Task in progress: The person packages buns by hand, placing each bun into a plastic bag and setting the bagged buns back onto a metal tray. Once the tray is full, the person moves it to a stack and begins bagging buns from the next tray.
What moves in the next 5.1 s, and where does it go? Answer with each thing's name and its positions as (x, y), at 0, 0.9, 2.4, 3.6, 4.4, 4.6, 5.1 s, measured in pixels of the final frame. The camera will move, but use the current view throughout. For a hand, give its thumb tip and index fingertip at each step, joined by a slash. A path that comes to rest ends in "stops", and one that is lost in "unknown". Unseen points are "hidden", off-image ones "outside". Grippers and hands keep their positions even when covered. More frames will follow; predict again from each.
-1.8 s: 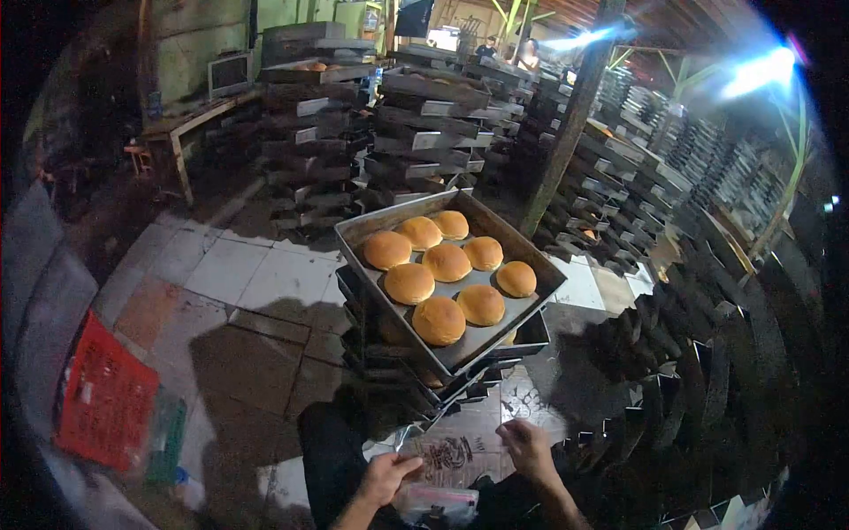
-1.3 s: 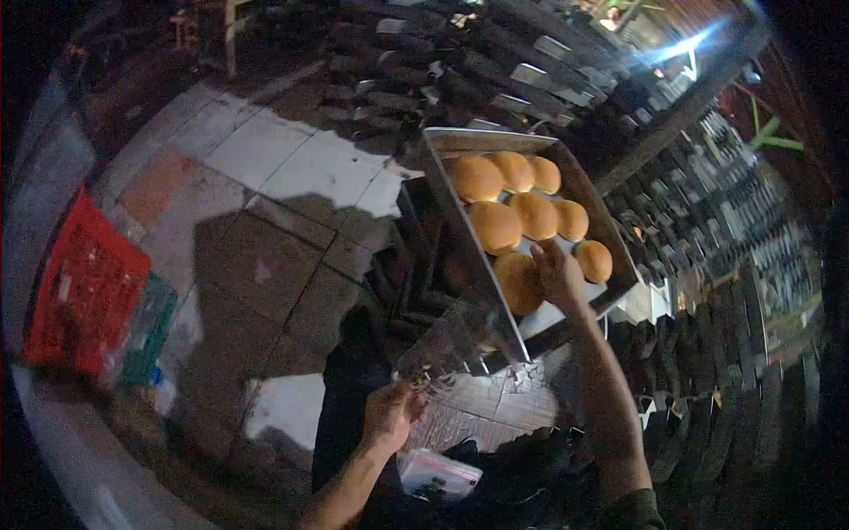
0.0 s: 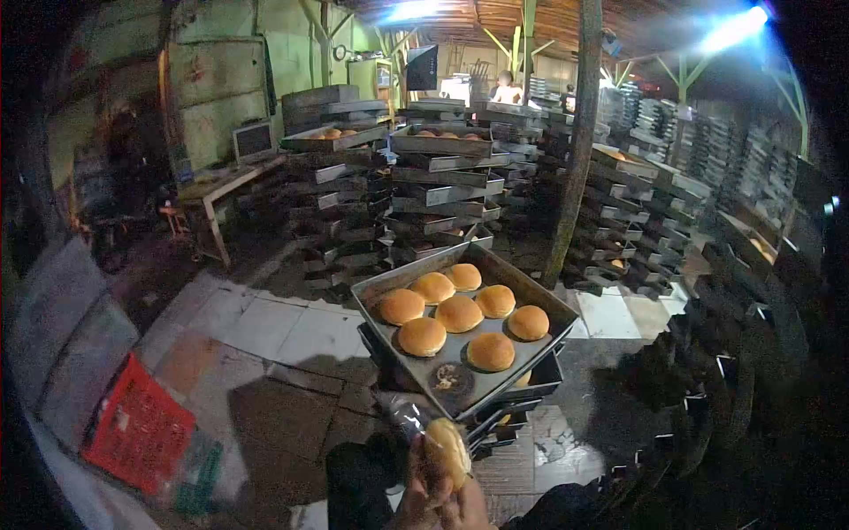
round golden bun: (446, 453) (357, 442) hidden (426, 461) (459, 373) stops
clear printed plastic bag: (432, 440) (370, 448) hidden (433, 462) (459, 371) stops
left hand: (438, 460)/(417, 435) (325, 424)/(351, 418) unknown
right hand: (440, 483)/(437, 449) (404, 510)/(386, 513) unknown

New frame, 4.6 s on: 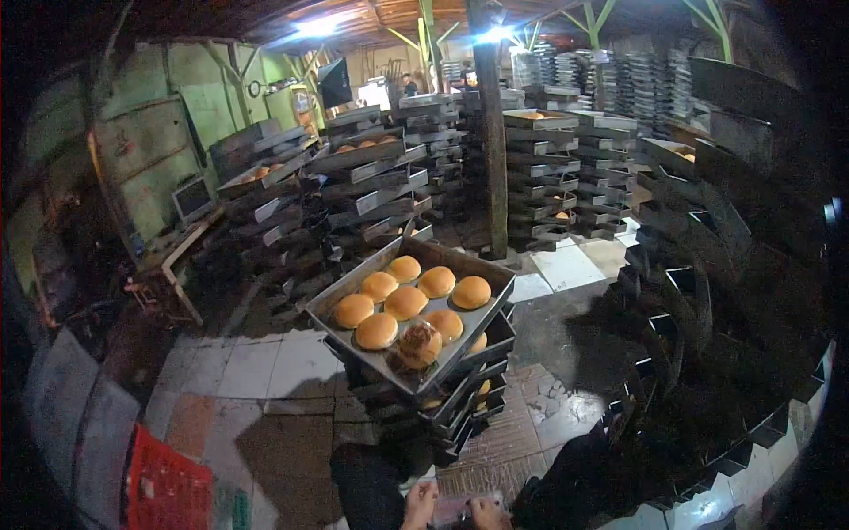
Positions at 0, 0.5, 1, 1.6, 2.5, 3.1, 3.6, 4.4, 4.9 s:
round golden bun: (444, 326) (444, 326) (444, 326) (444, 326) (441, 348) (410, 432) (369, 445) (454, 440) (384, 496)
clear printed plastic bag: (452, 509) (463, 510) (431, 479) (423, 428) (420, 418) (416, 429) (379, 450) (450, 441) (389, 496)
left hand: (430, 482)/(430, 482) (426, 483)/(427, 482) (383, 465)/(405, 470) (380, 432)/(382, 431) (386, 424)/(387, 421) (361, 427)/(362, 404) (329, 440)/(356, 424) (373, 470)/(399, 452) (352, 490)/(358, 496)
right hand: (465, 514)/(463, 512) (462, 523)/(460, 512) (444, 481)/(431, 475) (425, 372)/(430, 379) (425, 327)/(433, 325) (396, 511)/(396, 451) (378, 492)/(371, 482) (456, 450)/(461, 418) (386, 477)/(391, 481)

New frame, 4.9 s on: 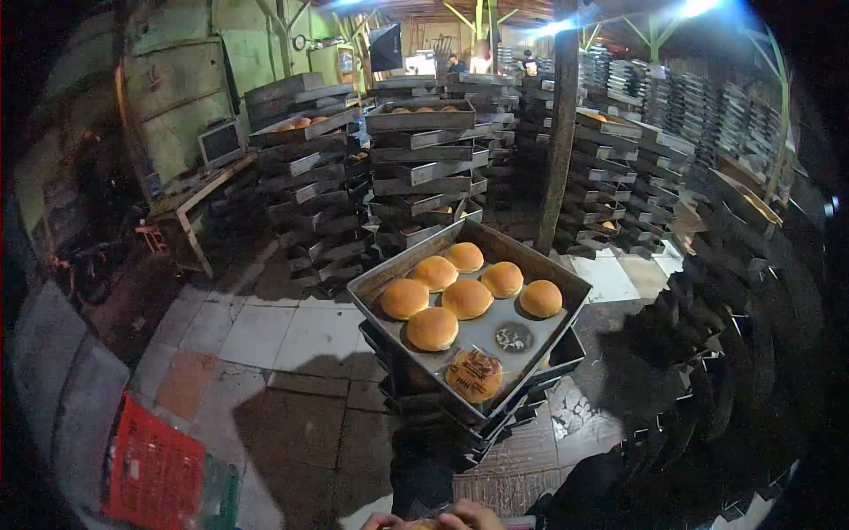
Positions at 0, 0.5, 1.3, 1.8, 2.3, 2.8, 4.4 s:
round golden bun: (424, 525) (412, 498) (514, 324) stops
clear printed plastic bag: (427, 522) (408, 489) (515, 324) stops
clear printed plastic bag: hidden hidden hidden outside outside outside (446, 439)
left hand: (395, 522)/(401, 528) (370, 470)/(370, 473) outside/(365, 519) (453, 497)/(453, 494) outside outside (427, 457)/(431, 447)
right hand: (448, 517)/(449, 518) (462, 460)/(461, 471) (560, 322)/(567, 307) outside/(495, 525) (502, 509)/(501, 503) (506, 523)/(501, 513) (528, 304)/(534, 301)

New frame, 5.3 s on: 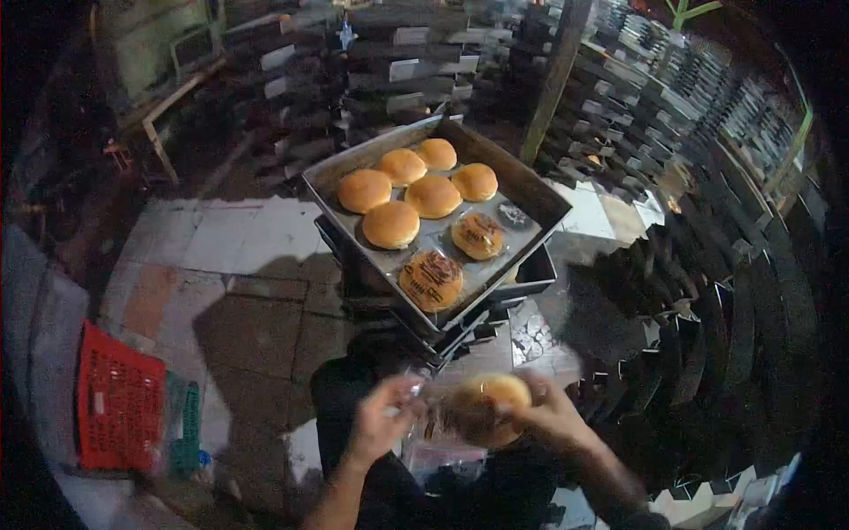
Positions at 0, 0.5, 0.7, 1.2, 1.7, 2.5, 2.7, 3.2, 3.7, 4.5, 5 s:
round golden bun: (488, 408) (442, 410) (362, 403) (328, 396) (346, 381) (448, 394) (392, 459) (402, 452) (387, 436) (514, 201) (514, 201)
clear printed plastic bag: (448, 408) (444, 410) (374, 413) (342, 404) (355, 388) (448, 399) (394, 449) (400, 448) (387, 437) (514, 199) (514, 199)
left hand: (402, 390)/(396, 372) (364, 410)/(401, 384) (312, 393)/(344, 363) (259, 392)/(288, 353) (305, 383)/(334, 357) (313, 423)/(330, 398) (342, 458)/(346, 439) (385, 450)/(378, 453) (346, 441)/(347, 448) (331, 432)/(336, 424) (399, 435)/(402, 434)
right hand: (513, 391)/(511, 368) (415, 515)/(426, 449) (385, 483)/(366, 449) (399, 459)/(395, 437) (468, 484)/(459, 467) (421, 427)/(429, 367) (405, 442)/(406, 416) (433, 436)/(429, 431) (422, 447)/(426, 447) (454, 451)/(453, 433) (461, 466)/(456, 448)

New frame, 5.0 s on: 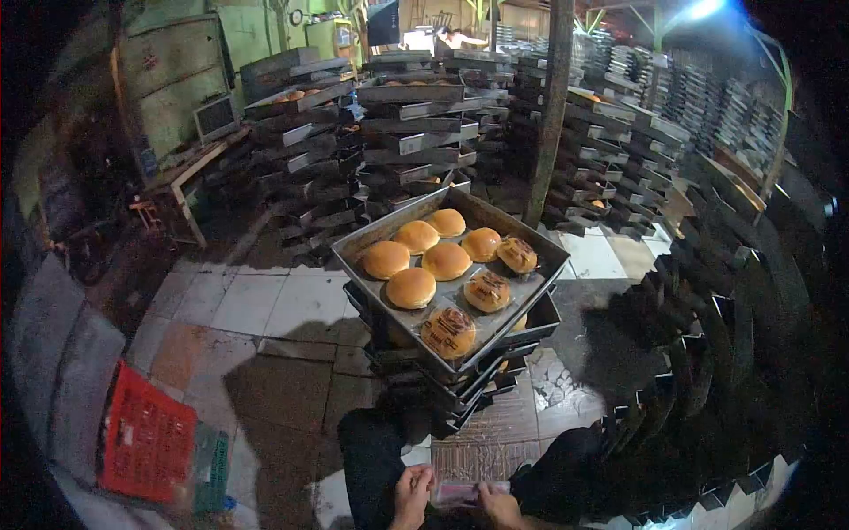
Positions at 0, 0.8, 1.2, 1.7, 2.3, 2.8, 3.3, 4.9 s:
round golden bun: (410, 288) (410, 288) (414, 291) (482, 383) (493, 395) (381, 444) (394, 435) (405, 495)
clear printed plastic bag: (455, 493) (388, 389) (372, 377) (408, 407) (412, 424) (381, 446) (395, 442) (404, 492)
left hand: (425, 469)/(427, 468) (346, 413)/(354, 419) (338, 420)/(350, 407) (370, 452)/(366, 446) (375, 446)/(366, 447) (318, 419)/(331, 389) (367, 424)/(388, 398) (361, 483)/(360, 483)
right hand: (484, 497)/(479, 481) (471, 241)/(472, 235) (390, 275)/(410, 270) (485, 347)/(475, 354) (502, 362)/(493, 343) (387, 473)/(419, 411) (425, 501)/(408, 472) (419, 465)/(413, 475)

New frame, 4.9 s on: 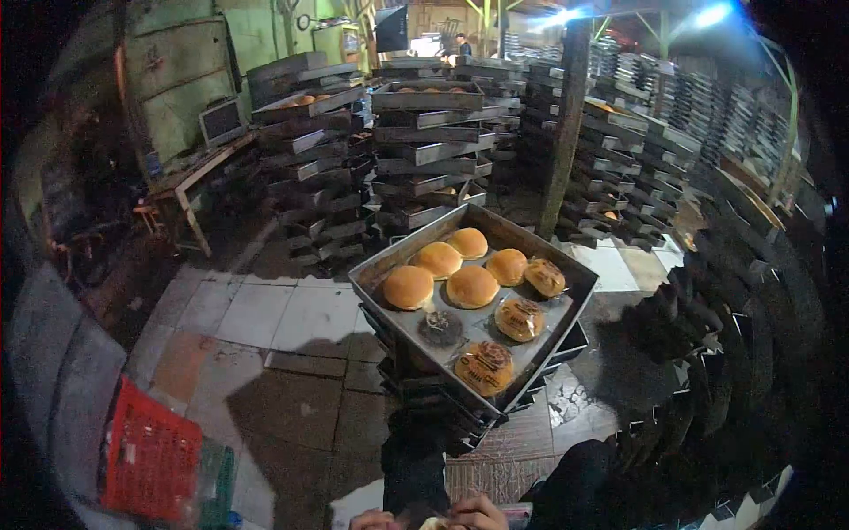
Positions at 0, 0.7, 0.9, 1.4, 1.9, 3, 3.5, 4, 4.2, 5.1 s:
round golden bun: (432, 525) (426, 516) (449, 443) (442, 320) stops
round golden bun: (472, 286) (472, 286) (472, 286) (472, 286) (472, 286) (472, 286) (462, 284) (520, 431) (486, 472) (367, 442)
clear printed plastic bag: (430, 521) (430, 516) (450, 444) (442, 318) stops
clear printed plastic bag: hidden hidden hidden hidden (484, 519) (427, 399) (403, 373) (475, 420) (483, 462) (366, 451)
left hand: (393, 521)/(391, 521) (390, 524)/(399, 528) outside/(340, 523) (406, 491)/(415, 494) (452, 511)/(456, 510) (423, 420)/(428, 426) (395, 410)/(405, 414) (428, 433)/(416, 422) (445, 461)/(427, 427) (317, 437)/(339, 407)
right hand: (459, 503)/(451, 513) outside/(457, 523) (468, 464)/(485, 434) (486, 527)/(478, 518) (497, 505)/(495, 497) (488, 328)/(486, 309) (460, 283)/(471, 263) (538, 428)/(535, 395) (505, 509)/(515, 473) (433, 492)/(431, 474)

